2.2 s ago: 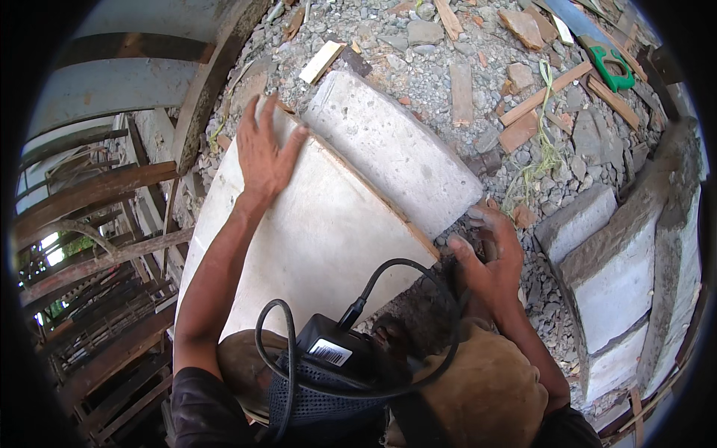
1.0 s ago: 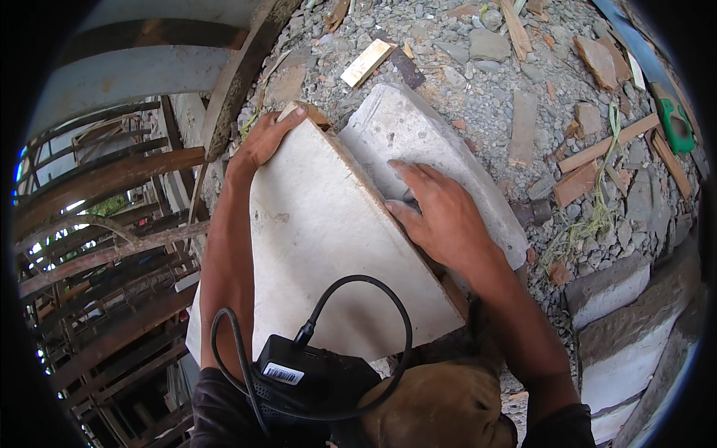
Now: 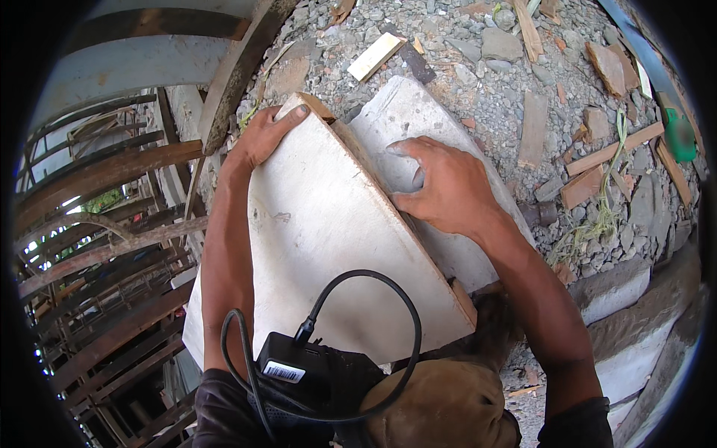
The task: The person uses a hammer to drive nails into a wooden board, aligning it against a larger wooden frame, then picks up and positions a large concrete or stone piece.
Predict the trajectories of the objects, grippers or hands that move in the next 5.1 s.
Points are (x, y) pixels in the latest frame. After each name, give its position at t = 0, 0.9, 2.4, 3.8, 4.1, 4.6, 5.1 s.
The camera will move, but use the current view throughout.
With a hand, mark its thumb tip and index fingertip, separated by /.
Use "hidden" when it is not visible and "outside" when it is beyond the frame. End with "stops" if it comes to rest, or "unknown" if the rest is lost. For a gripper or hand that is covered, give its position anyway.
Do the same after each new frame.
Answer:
white plywood panel with wooden battens: (327, 241) (337, 246) (327, 250) (330, 252) (332, 257) (338, 252) (338, 251)
short weathered wooden beam: (364, 162) (419, 223) (427, 232) (409, 266) (419, 276) (417, 261) (420, 251)
left hand: (309, 105)/(292, 117) (301, 101)/(310, 114) (291, 101)/(304, 120) (291, 104)/(302, 122) (282, 96)/(295, 111) (280, 95)/(298, 107) (283, 94)/(299, 106)
right hand: (399, 193)/(397, 146) (479, 294)/(429, 287) (484, 279)/(449, 263) (415, 230)/(390, 225) (408, 223)/(378, 220) (399, 212)/(375, 211) (402, 207)/(377, 211)

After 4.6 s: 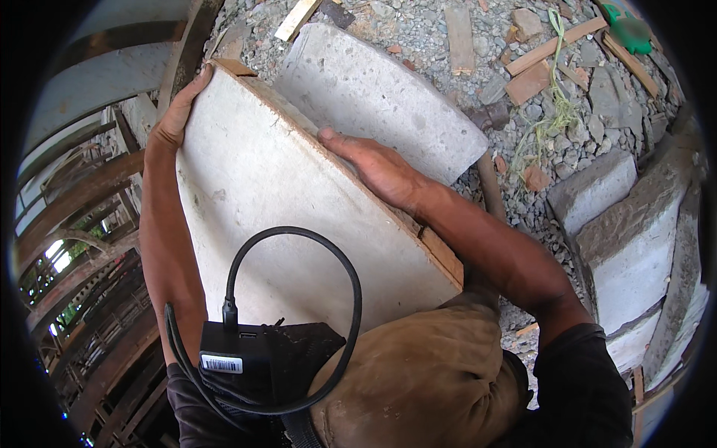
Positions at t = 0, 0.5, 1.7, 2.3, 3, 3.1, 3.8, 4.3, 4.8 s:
white plywood panel with wooden battens: (291, 207) (291, 206) (282, 209) (279, 206) (285, 206) (285, 204) (277, 200) (271, 202) (260, 207)
short weathered wooden beam: (330, 151) (333, 145) (333, 146) (319, 138) (330, 131) (332, 130) (324, 121) stops
left hand: (208, 66)/(231, 78) (210, 65)/(232, 77) (223, 69)/(234, 90) (218, 67)/(231, 87) (241, 67)/(238, 92) (242, 69)/(237, 94) (246, 69)/(246, 97) (250, 72)/(244, 80) (291, 103)/(243, 75)
right hand: (323, 130)/(310, 147) (327, 126)/(313, 148) (331, 137)/(316, 168) (317, 126)/(303, 154) (319, 118)/(311, 133) (321, 117)/(312, 132) (295, 139)/(327, 122) (295, 142)/(324, 112) (303, 134)/(330, 115)

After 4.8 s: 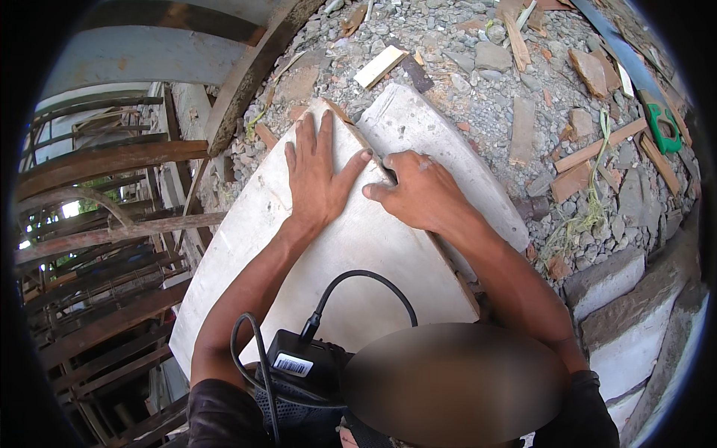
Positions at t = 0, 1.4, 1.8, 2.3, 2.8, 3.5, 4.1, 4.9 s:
white plywood panel with wooden battens: (314, 246) (360, 262) (331, 261) (338, 249) (331, 255) (320, 258) (320, 260) (331, 260)
short weathered wooden beam: (387, 179) (401, 204) (401, 204) (401, 204) (384, 212) (377, 217) (384, 213) (387, 215)
left hand: (365, 156)/(324, 113) (362, 157)/(347, 146) (356, 159)/(344, 147) (319, 123)/(294, 119) (316, 116)/(320, 123) (311, 114)/(316, 121) (312, 114)/(315, 121) (318, 117)/(319, 123)
right hand: (373, 192)/(398, 178) (447, 246)/(459, 238) (422, 190)/(427, 172) (427, 212)/(445, 212) (473, 293)/(450, 292) (455, 297)/(411, 299) (463, 291)/(416, 292) (475, 280)/(419, 286)

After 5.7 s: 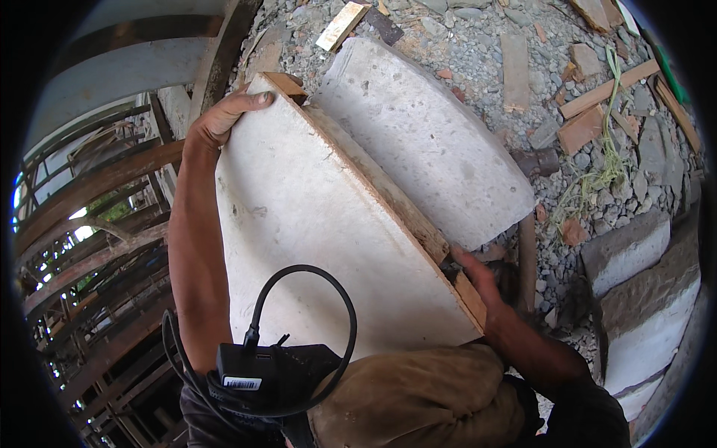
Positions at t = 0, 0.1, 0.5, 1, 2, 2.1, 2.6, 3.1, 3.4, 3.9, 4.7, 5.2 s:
short weathered wooden beam: (381, 183) (387, 180) (384, 178) (386, 179) (397, 186) (403, 182) (391, 177) (391, 177) (388, 187) (385, 187) (389, 184) (386, 171)
left hand: (272, 96)/(282, 87) (276, 94)/(284, 88) (281, 84)/(292, 98) (279, 86)/(290, 101) (282, 88)/(291, 96) (276, 88)/(284, 92) (281, 86)/(291, 87) (284, 83)/(287, 89) (268, 81)/(283, 90) (270, 83)/(283, 89) (276, 84)/(284, 85) (284, 86)/(285, 88)
right hand: (459, 241)/(419, 256) (458, 239)/(420, 254) (445, 247)/(422, 267) (452, 250)/(416, 264) (463, 263)/(429, 269) (462, 268)/(434, 273) (462, 265)/(426, 265) (461, 258)/(426, 258) (454, 257)/(419, 260) (452, 260)/(414, 258) (455, 257)/(418, 259) (454, 251)/(419, 245)

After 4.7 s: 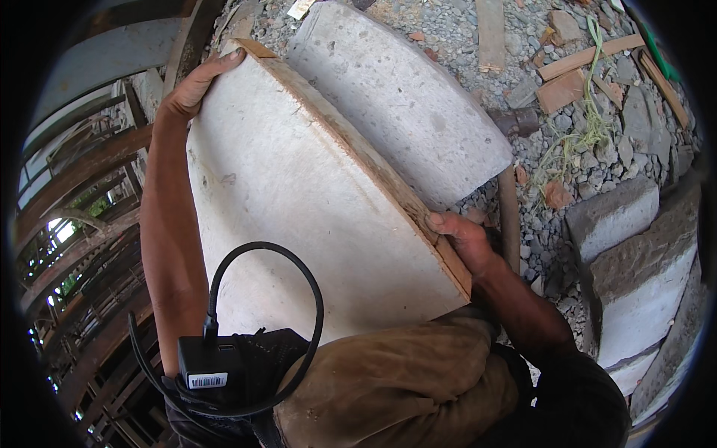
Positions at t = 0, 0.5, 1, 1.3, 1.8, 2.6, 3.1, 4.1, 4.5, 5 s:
white plywood panel with wooden battens: (300, 211) (289, 207) (284, 202) (279, 204) (270, 210) (255, 221) (250, 220) (247, 206) (257, 192) (242, 196)
short weathered wooden beam: (356, 143) (354, 130) (354, 128) (352, 128) (361, 126) (354, 106) (349, 103) (339, 98) (342, 115) (341, 105)
left hand: (241, 52)/(251, 56) (248, 52)/(251, 57) (237, 48)/(230, 37) (270, 74)/(231, 33) (278, 75)/(235, 59) (293, 74)/(255, 57) (306, 73)/(266, 54) (335, 136)/(289, 99) (333, 146)/(291, 103) (342, 150)/(295, 103)
right hand: (430, 217)/(390, 222) (427, 210)/(391, 207) (427, 207)/(392, 194) (428, 203)/(394, 195) (417, 173)/(390, 176) (364, 169)/(383, 148) (372, 155)/(421, 147) (368, 166)/(414, 144) (480, 187)/(483, 207) (417, 169)/(433, 165)

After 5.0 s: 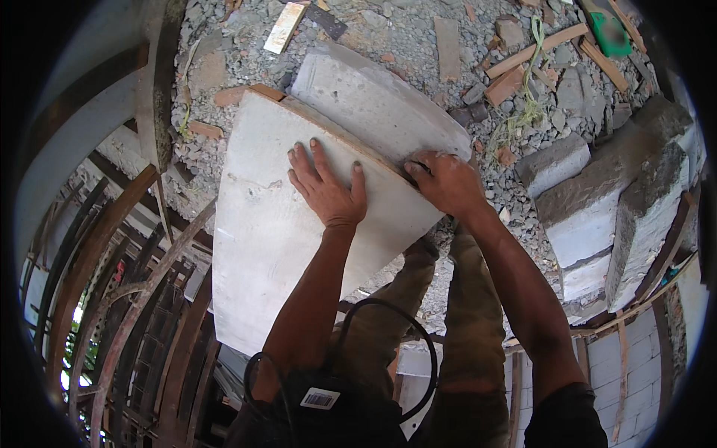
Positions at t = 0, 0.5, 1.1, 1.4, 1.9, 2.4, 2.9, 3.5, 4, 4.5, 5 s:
white plywood panel with wooden battens: (297, 218) (280, 232) (303, 206) (297, 200) (298, 214) (298, 215) (298, 218) (299, 218) (301, 225) (302, 222) (298, 217)
short weathered wooden beam: (347, 137) (350, 141) (336, 137) (337, 139) (324, 151) (336, 159) (339, 159) (339, 159) (350, 160) (348, 159) (343, 160)
hammer with wooden handle: (469, 129) (469, 129) (469, 129) (469, 129) (469, 129) (469, 129) (475, 146) (510, 234) hidden hidden hidden
left hand: (353, 164)/(310, 140) (332, 140)/(277, 126) (249, 65)/(260, 83) (264, 68)/(275, 99) (222, 84)/(239, 87) (221, 86)/(240, 92) (218, 89)/(234, 103) (223, 87)/(239, 104) (222, 87)/(241, 102) (218, 88)/(239, 102) (216, 87)/(234, 101)
right hand: (410, 170)/(416, 160) (398, 160)/(401, 154) (377, 188)/(399, 157) (378, 202)/(397, 163) (363, 214)/(376, 181) (362, 166)/(364, 177) (480, 183)/(491, 166) (514, 268)/(523, 258) (358, 146)/(358, 136) (335, 136)/(332, 151) (326, 143)/(331, 153)

